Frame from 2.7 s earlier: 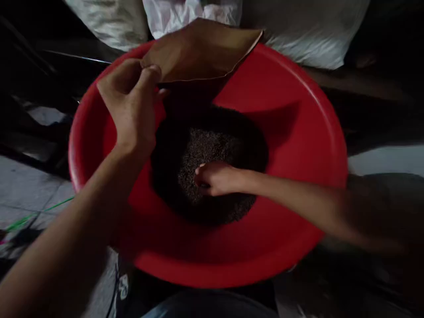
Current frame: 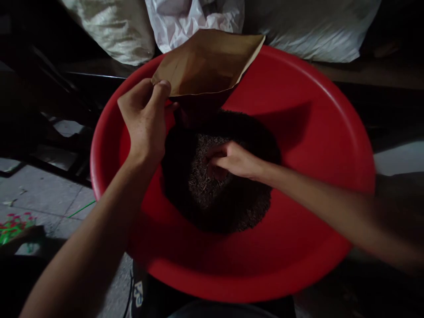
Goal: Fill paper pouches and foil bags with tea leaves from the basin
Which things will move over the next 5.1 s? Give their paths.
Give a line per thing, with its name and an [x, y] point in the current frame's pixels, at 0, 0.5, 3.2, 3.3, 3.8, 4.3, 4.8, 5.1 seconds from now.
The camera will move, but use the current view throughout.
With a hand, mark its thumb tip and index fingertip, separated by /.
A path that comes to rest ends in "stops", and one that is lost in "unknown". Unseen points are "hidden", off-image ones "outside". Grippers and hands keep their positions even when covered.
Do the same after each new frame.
red paper pouch with gold label: [205, 75] [207, 75] [211, 78] stops
small dark tea clump: hidden hidden [199, 206] [197, 203] [202, 198] [202, 204] [202, 206] [202, 197]
left hand: [171, 79]/[165, 104] [171, 81]/[164, 106] [174, 88]/[167, 109] [174, 89]/[170, 110] [174, 87]/[166, 110] [174, 86]/[168, 109] [176, 87]/[168, 109] [176, 89]/[169, 111]
right hand: [212, 164]/[206, 165] [216, 147]/[215, 148] [203, 214]/[192, 205] [200, 210]/[188, 201] [207, 211]/[203, 194] [202, 218]/[196, 203] [206, 220]/[198, 205] [198, 194]/[203, 198]

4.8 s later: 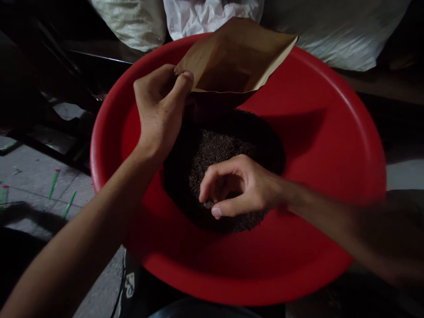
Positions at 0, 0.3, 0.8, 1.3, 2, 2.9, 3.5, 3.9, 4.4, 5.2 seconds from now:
red paper pouch with gold label: [231, 69] [230, 72] [232, 71] [229, 73] [229, 148] stops
small dark tea clump: [209, 205] [211, 195] [209, 189] [217, 207] [285, 115] [251, 126] [247, 122] [247, 127] [248, 135] [239, 139]
left hand: [191, 75]/[180, 98] [191, 78]/[181, 101] [192, 78]/[184, 102] [196, 68]/[184, 100] [259, 127]/[265, 126] [266, 131]/[257, 127] [255, 123]/[260, 120] [259, 127]/[259, 123] [257, 139]/[249, 135] [250, 144]/[248, 142]
right hand: [212, 220]/[204, 203] [209, 193]/[211, 197] [212, 186]/[210, 190] [219, 233]/[218, 200] [285, 124]/[283, 114] [264, 104]/[253, 124] [266, 103]/[253, 119] [263, 110]/[249, 119] [257, 122]/[251, 123] [243, 136]/[241, 146]

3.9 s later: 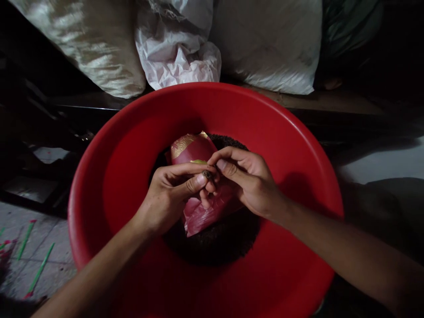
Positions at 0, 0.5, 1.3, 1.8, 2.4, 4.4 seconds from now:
red paper pouch with gold label: [204, 184] [204, 184] [204, 184] [204, 184] [204, 184] [170, 110]
left hand: [216, 175]/[217, 169] [221, 179]/[217, 174] [219, 181]/[219, 178] [216, 179]/[218, 173] [213, 177]/[214, 171] [180, 129]/[177, 112]
right hand: [215, 164]/[210, 166] [223, 161]/[219, 161] [214, 173]/[215, 180] [211, 168]/[211, 175] [212, 169]/[208, 171] [212, 192]/[213, 180]

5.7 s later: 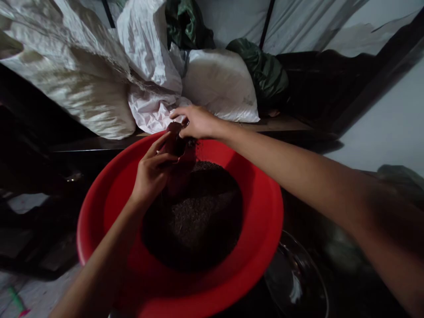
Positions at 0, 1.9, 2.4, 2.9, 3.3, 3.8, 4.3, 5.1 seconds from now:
red paper pouch with gold label: [180, 161] [175, 160] [175, 160] [174, 160] [171, 159] [166, 161] [156, 158] [154, 161]
handful of dark tea leaves: hidden hidden hidden hidden [195, 176] [180, 119] [158, 107] hidden
left hand: [175, 161]/[180, 162] [161, 174]/[163, 181] [160, 175]/[160, 184] [159, 174]/[160, 184] [159, 171]/[160, 182] [160, 169]/[159, 175] [152, 169]/[147, 153] [150, 164]/[141, 151]
right hand: [184, 130]/[173, 119] [197, 204]/[201, 211] unknown

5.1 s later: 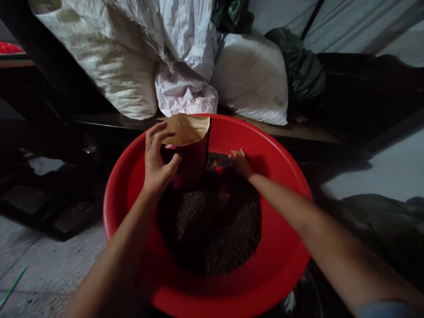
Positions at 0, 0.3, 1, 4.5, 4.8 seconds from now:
red paper pouch with gold label: [188, 148] [190, 148] [195, 145] [203, 146] [205, 148]
left hand: [184, 151]/[178, 135] [188, 151]/[182, 136] [190, 152]/[191, 140] [195, 156]/[197, 146] [194, 162]/[202, 147]
right hand: [227, 154]/[226, 151] [212, 189]/[211, 180] [190, 207]/[192, 193] unknown

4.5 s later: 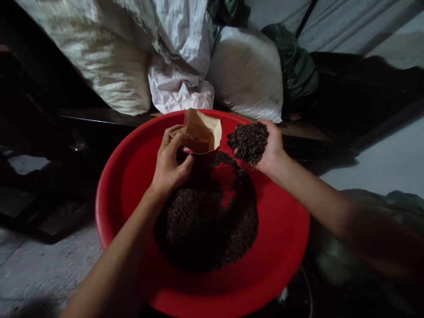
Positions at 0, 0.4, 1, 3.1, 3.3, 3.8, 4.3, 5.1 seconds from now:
red paper pouch with gold label: [200, 143] [203, 145] [204, 142] [197, 210] [197, 210] [183, 199] [161, 181] [210, 146]
red plastic basin: [204, 214] [204, 214] [204, 214] [211, 184] [218, 172] stops
left hand: [192, 153]/[195, 142] [191, 159]/[200, 144] [193, 155]/[198, 137] [131, 175]/[119, 171] [168, 252]/[183, 215] unknown

